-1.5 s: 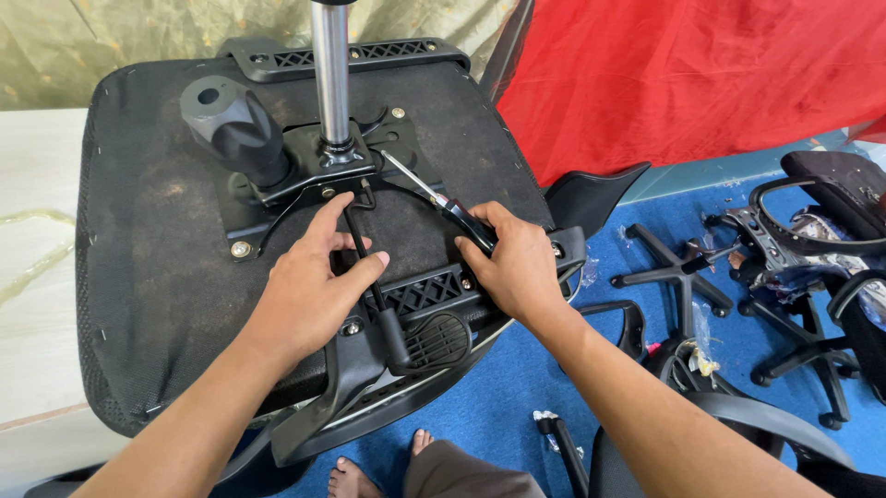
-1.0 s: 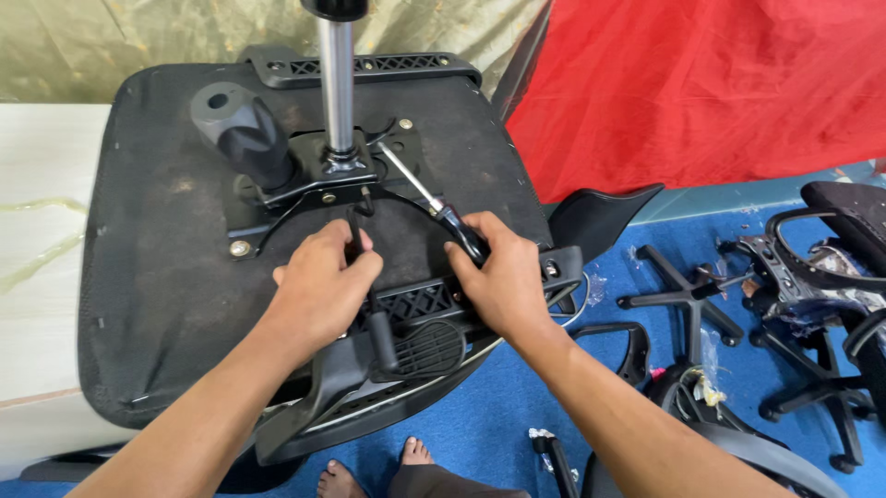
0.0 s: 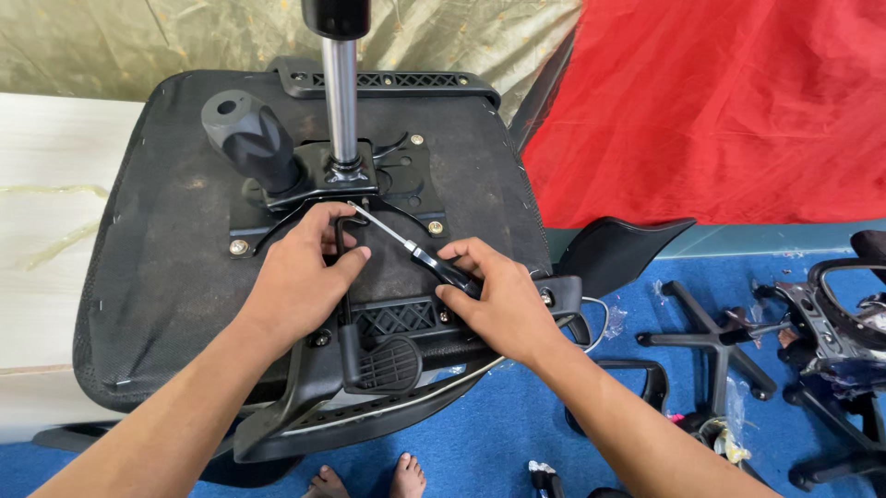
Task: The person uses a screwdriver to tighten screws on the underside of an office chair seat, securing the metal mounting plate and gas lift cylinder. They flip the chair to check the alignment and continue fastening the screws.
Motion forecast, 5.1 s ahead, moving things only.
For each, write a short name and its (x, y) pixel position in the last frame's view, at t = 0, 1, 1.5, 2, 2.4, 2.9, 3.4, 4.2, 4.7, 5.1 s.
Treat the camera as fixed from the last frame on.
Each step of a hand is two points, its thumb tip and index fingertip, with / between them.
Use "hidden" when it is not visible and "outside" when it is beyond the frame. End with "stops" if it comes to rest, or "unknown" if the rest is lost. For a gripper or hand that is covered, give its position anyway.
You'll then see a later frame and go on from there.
black-handled screwdriver: (428, 260) (666, 103) (623, 126) (545, 221) (535, 210) (536, 171) (538, 146) (546, 107) (539, 99) (556, 27)
left hand: (363, 254)/(350, 217) (345, 250)/(340, 220) (387, 236)/(347, 204) (429, 245)/(400, 206) (468, 251)/(440, 211) (466, 219)/(434, 188) (471, 194)/(450, 161) (486, 140)/(456, 97) (507, 133)/(490, 107) (494, 148)/(472, 110)
right hand: (442, 293)/(445, 260) (671, 7)/outside (649, 115)/(569, 32) (546, 256)/(528, 238) (541, 239)/(528, 205) (547, 195)/(535, 169) (549, 166)/(536, 148) (561, 123)/(543, 107) (549, 94)/(549, 94) (562, 5)/outside

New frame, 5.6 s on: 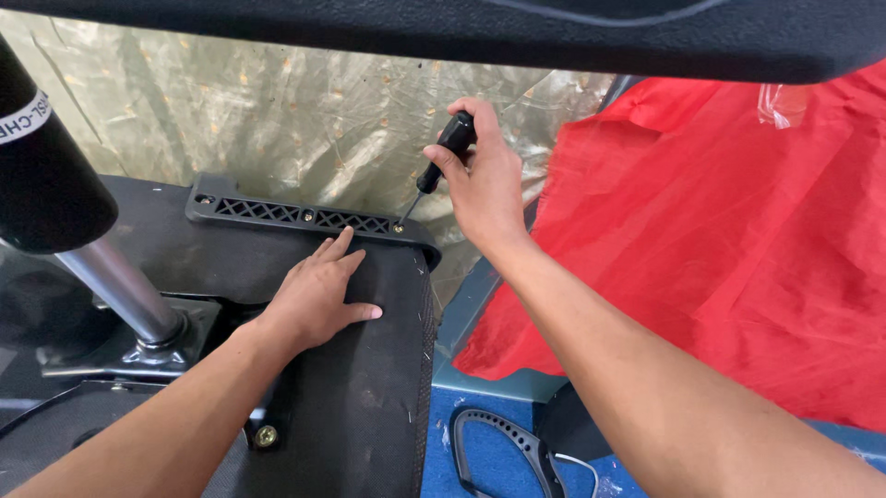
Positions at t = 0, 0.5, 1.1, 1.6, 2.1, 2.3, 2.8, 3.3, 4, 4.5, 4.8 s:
black-handled screwdriver: (433, 172) (431, 173) (440, 223) (406, 231) (404, 242) (406, 245) (424, 212) (421, 178) (403, 162) (405, 154) (402, 161)
left hand: (374, 315)/(362, 246) (370, 316)/(344, 279) (320, 286)/(308, 280) (321, 290)/(320, 274) (320, 295)/(322, 270) (317, 294)/(319, 271) (357, 285)/(350, 263) stops
right hand: (430, 150)/(454, 112) (430, 150)/(466, 102) (459, 236)/(465, 226) (414, 267)/(417, 225) (416, 269)/(415, 256) (414, 275)/(426, 261) (435, 225)/(461, 194) (422, 159)/(438, 112) (399, 134)/(403, 90) (407, 122)/(407, 79) (403, 134)/(402, 91)

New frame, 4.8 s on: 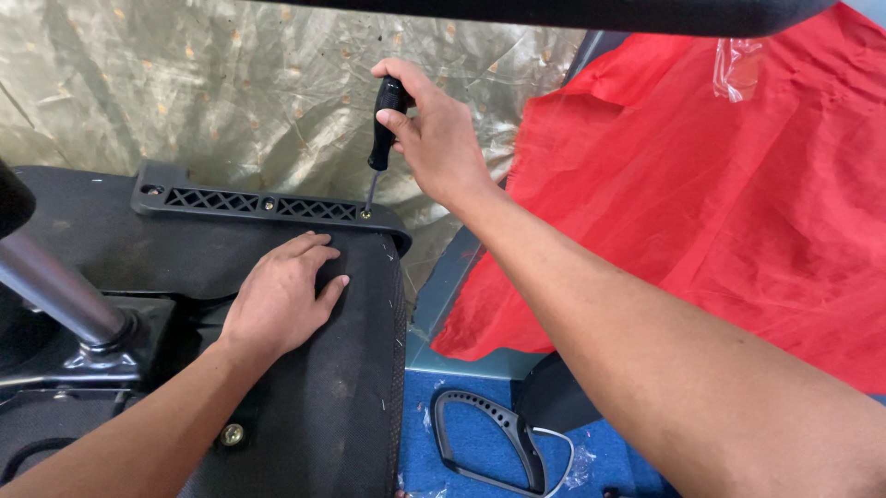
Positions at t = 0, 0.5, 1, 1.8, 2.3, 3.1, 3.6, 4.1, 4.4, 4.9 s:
left hand: (342, 279)/(331, 255) (341, 279)/(332, 254) (340, 279)/(331, 254) (340, 279)/(331, 254) (338, 279)/(331, 255) (332, 277)/(322, 258) (328, 275)/(321, 257) stops
right hand: (382, 117)/(378, 71) (356, 112)/(353, 76) (383, 114)/(383, 85) (371, 112)/(375, 82) (379, 95)/(373, 64) (367, 107)/(369, 80) (373, 108)/(376, 79) (389, 112)/(383, 95) (393, 108)/(373, 85) (372, 100)/(368, 70)

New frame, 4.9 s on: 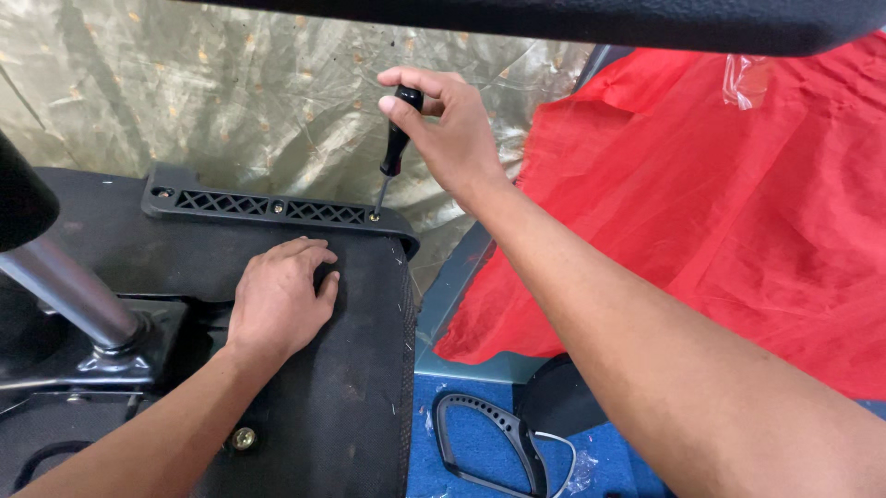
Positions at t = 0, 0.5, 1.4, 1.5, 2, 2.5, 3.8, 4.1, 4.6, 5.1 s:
right hand: (386, 103)/(383, 73) (386, 110)/(385, 78) (385, 109)/(379, 77) (376, 103)/(360, 62) (392, 103)/(376, 69) (402, 121)/(407, 88) (377, 112)/(380, 84) (395, 104)/(370, 59) (377, 111)/(380, 90) (392, 109)/(382, 82)

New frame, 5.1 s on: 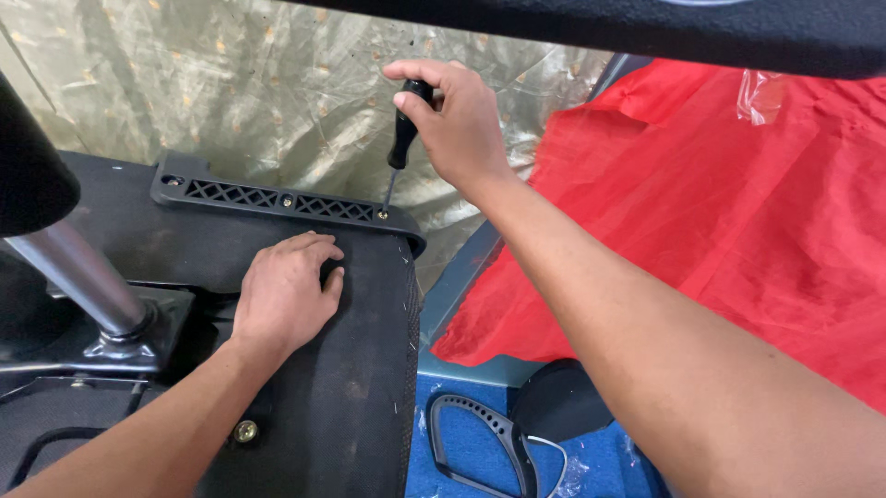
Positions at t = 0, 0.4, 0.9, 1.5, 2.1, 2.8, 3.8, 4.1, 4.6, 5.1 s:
black-handled screwdriver: (401, 144) (404, 149) (406, 144) (398, 144) (337, 142) (306, 127) (284, 124) (279, 127) (292, 121) (290, 130)
left hand: (336, 271)/(336, 256) (336, 270)/(336, 255) (335, 272)/(333, 257) (336, 274)/(334, 259) (327, 268)/(321, 252) (301, 261)/(311, 249) (299, 262)/(308, 254) (303, 263)/(309, 253) (302, 263)/(308, 253) (311, 263)/(302, 264)
right hand: (405, 105)/(396, 78) (405, 111)/(406, 85) (413, 110)/(408, 72) (407, 123)/(395, 68) (343, 117)/(350, 66) (309, 103)/(313, 54) (264, 85)/(263, 43) (255, 89)/(251, 45) (288, 72)/(265, 37) (265, 89)/(264, 65)

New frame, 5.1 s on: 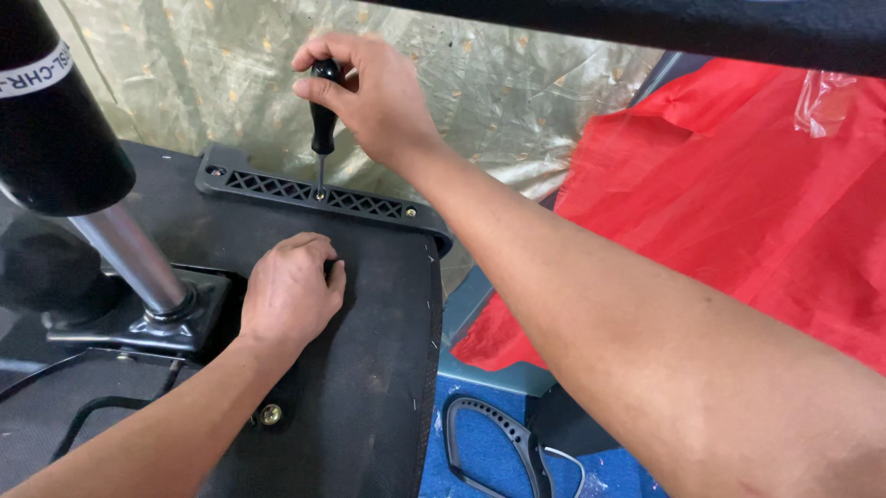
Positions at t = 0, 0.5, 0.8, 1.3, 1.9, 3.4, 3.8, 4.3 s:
black-handled screwdriver: (324, 130) (325, 130) (321, 126) (322, 122) (322, 128) (332, 128) (320, 118) (255, 118)
right hand: (302, 89)/(303, 65) (306, 79)/(308, 49) (312, 75)/(307, 39) (319, 71)/(300, 28) (301, 77)/(300, 49) (330, 96)/(321, 47) (328, 87)/(340, 46) (257, 98)/(265, 58)

